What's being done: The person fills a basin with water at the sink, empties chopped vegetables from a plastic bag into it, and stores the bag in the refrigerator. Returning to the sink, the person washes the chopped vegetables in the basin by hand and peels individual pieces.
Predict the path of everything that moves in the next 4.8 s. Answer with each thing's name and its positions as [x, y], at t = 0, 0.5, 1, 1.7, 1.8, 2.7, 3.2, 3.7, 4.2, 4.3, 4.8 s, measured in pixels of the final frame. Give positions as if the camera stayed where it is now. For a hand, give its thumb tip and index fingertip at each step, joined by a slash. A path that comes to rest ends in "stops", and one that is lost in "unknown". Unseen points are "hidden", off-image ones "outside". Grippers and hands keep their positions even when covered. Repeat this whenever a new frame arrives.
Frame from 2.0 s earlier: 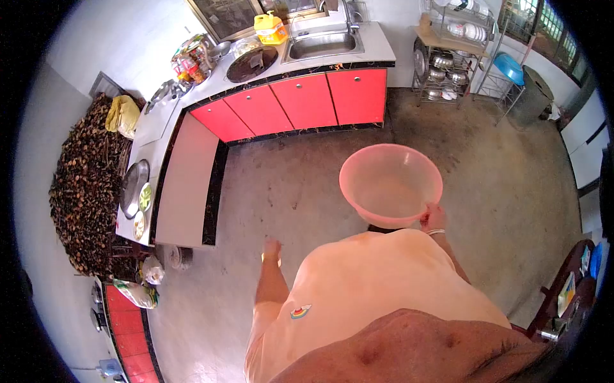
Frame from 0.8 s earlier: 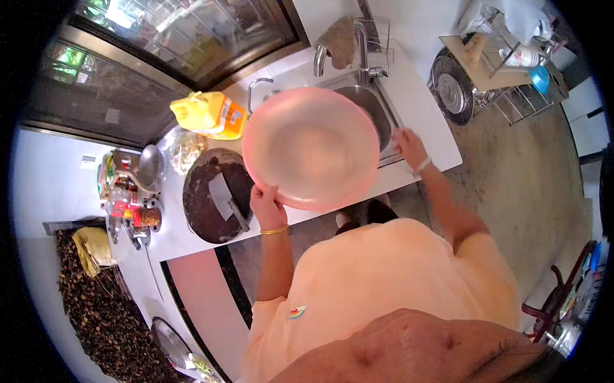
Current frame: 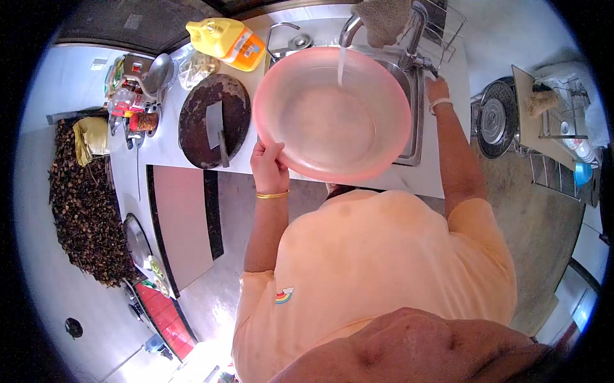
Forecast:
pink plastic basin: [332, 115] [362, 102] [366, 107] [331, 94] [337, 97] [317, 77] [371, 132] [385, 136] [398, 162] [392, 165] [387, 148]
chrome swivel faucet: [382, 15] [382, 15] [382, 15] [382, 15] [382, 15] [382, 15] [382, 26] [426, 45] [429, 35] [427, 30] [438, 36]
left hand: [279, 143]/[275, 141] [283, 96]/[270, 89] [364, 73]/[353, 62] [288, 107]/[281, 110] [290, 108]/[287, 114] [275, 106]/[271, 111] [304, 147]/[298, 145] [339, 155]/[331, 152] [363, 167]/[362, 162] [331, 145]/[329, 138] [187, 68]/[175, 78]
right hand: [421, 77]/[426, 77] [409, 119]/[408, 118] [414, 116]/[415, 119] [398, 81]/[401, 84] [402, 79]/[404, 81] [415, 106]/[414, 102] [353, 53]/[342, 42] [419, 97]/[411, 90] [429, 104]/[423, 97] [415, 109]/[409, 101] [300, 158]/[300, 152]

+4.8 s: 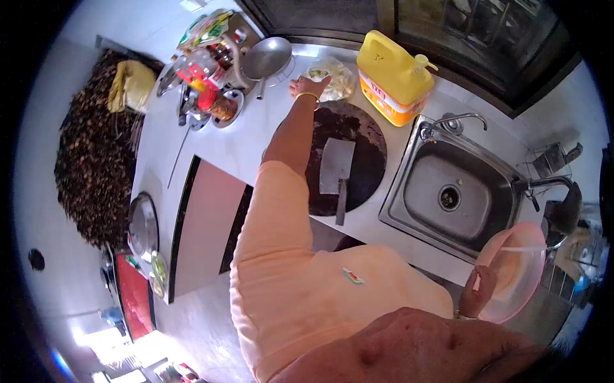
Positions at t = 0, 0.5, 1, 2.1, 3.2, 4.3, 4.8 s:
clear plastic bag of vegetables: [330, 79] [328, 81] [336, 97] [534, 351] [498, 294] [486, 302] [488, 304]
chopped pale green vegetables: [332, 81] [328, 82] [339, 106] [538, 350] [500, 295] [519, 276] [520, 279]
left hand: [330, 79]/[301, 79] [316, 58]/[314, 58] [317, 45]/[324, 50] [556, 329]/[560, 328] [507, 284]/[508, 292] [487, 288]/[497, 296] [499, 283]/[504, 289]
right hand: [476, 273]/[478, 269] [458, 269]/[461, 265] [467, 282]/[472, 277] unknown

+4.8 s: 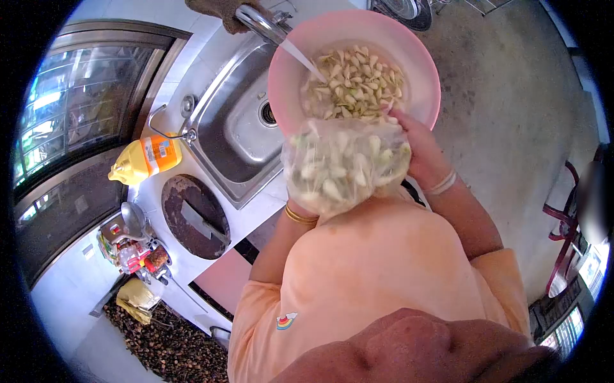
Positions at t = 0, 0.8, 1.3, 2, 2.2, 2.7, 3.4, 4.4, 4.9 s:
clear plastic bag of vegetables: [345, 165] [341, 159] [343, 165] [340, 160] [331, 168] [331, 168] [334, 180] [325, 179] [496, 174]
chopped pale green vegetables: [355, 82] [355, 82] [355, 82] [355, 82] [355, 82] [355, 82] hidden hidden [352, 109]
left hand: [303, 148]/[328, 136] [297, 147]/[320, 130] [299, 163]/[327, 139] [290, 157]/[330, 107] [291, 166]/[324, 114] [303, 160]/[326, 113] [282, 163]/[313, 109] [278, 131]/[322, 91] [332, 118]/[325, 95]
right hand: [391, 109]/[373, 111] [382, 117]/[357, 119] [390, 110]/[369, 106] [394, 116]/[383, 102] [361, 125]/[340, 119] [364, 142]/[345, 112] [442, 132]/[392, 61] [263, 336]/[225, 290] [585, 205]/[591, 193]

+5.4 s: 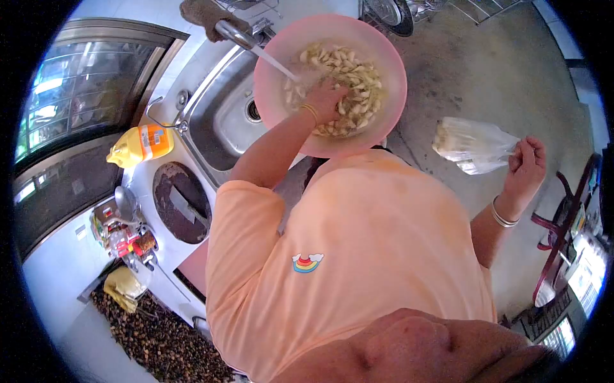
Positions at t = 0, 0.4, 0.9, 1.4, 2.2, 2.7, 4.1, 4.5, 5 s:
clear plastic bag of vegetables: [472, 146] [496, 100] [481, 127] [483, 116] [470, 122] [467, 141] [514, 137] [526, 149] [501, 132]
chopped pale green vegetables: [341, 88] [338, 91] [329, 95] [323, 87] stops
left hand: [338, 119]/[344, 90] [314, 110]/[313, 88] [355, 87]/[343, 61] [340, 85]/[338, 74] [291, 61]/[290, 55] [315, 36]/[309, 36] [380, 184]/[377, 180] [528, 155]/[527, 135] [489, 104]/[489, 104]
right hand: [524, 142]/[526, 137] [527, 105]/[527, 103] [524, 116]/[524, 112] [524, 123]/[524, 120] [509, 127]/[509, 124] [506, 142]/[506, 138] [538, 126]/[536, 122] [556, 149]/[556, 143] [548, 126]/[546, 123]

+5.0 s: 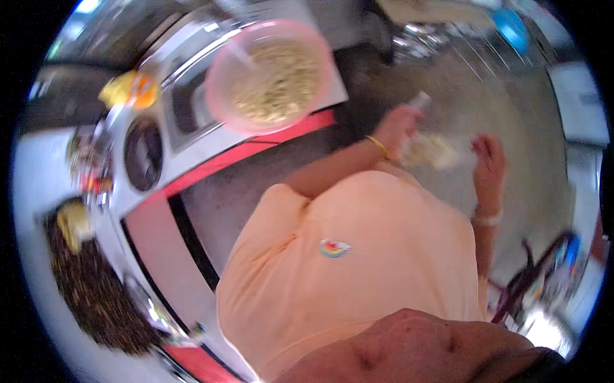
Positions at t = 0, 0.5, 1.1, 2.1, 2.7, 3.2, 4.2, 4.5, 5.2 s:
clear plastic bag of vegetables: [427, 148] [426, 106] [505, 158] [587, 146] [593, 123] [584, 95] [574, 71] [571, 65] hidden
left hand: [416, 116]/[419, 118] [420, 106]/[422, 89] [512, 141]/[505, 148] [594, 146]/[590, 144] unknown
right hand: [482, 144]/[480, 140] [449, 117]/[446, 105] [530, 151]/[527, 151] [591, 145]/[588, 143] [596, 128]/[595, 128] [592, 118]/[591, 119] unknown

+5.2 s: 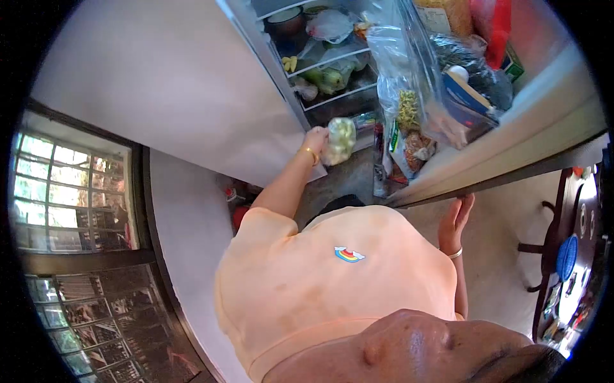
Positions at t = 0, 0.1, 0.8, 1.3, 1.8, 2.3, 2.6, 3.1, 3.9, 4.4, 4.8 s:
clear plastic bag of vegetables: [340, 140] [343, 130] [364, 68] [355, 76] hidden hidden hidden hidden hidden hidden hidden
white refrigerator door: [470, 115] [476, 123] [507, 206] [523, 213] [479, 140] [448, 42] hidden hidden hidden hidden hidden
left hand: [329, 132]/[329, 137] [335, 122]/[335, 127] [357, 70]/[355, 70] [365, 82]/[372, 76] [379, 99]/[382, 88] [437, 224]/[445, 220] [448, 284]/[450, 281] [469, 368]/[468, 367] outside outside outside
right hand: [452, 199]/[462, 186] [464, 201]/[477, 189] [475, 208]/[477, 210] [473, 211]/[479, 213] [469, 201]/[479, 206] [442, 267]/[443, 264] [421, 346]/[419, 344] [344, 375]/[342, 374] outside outside outside

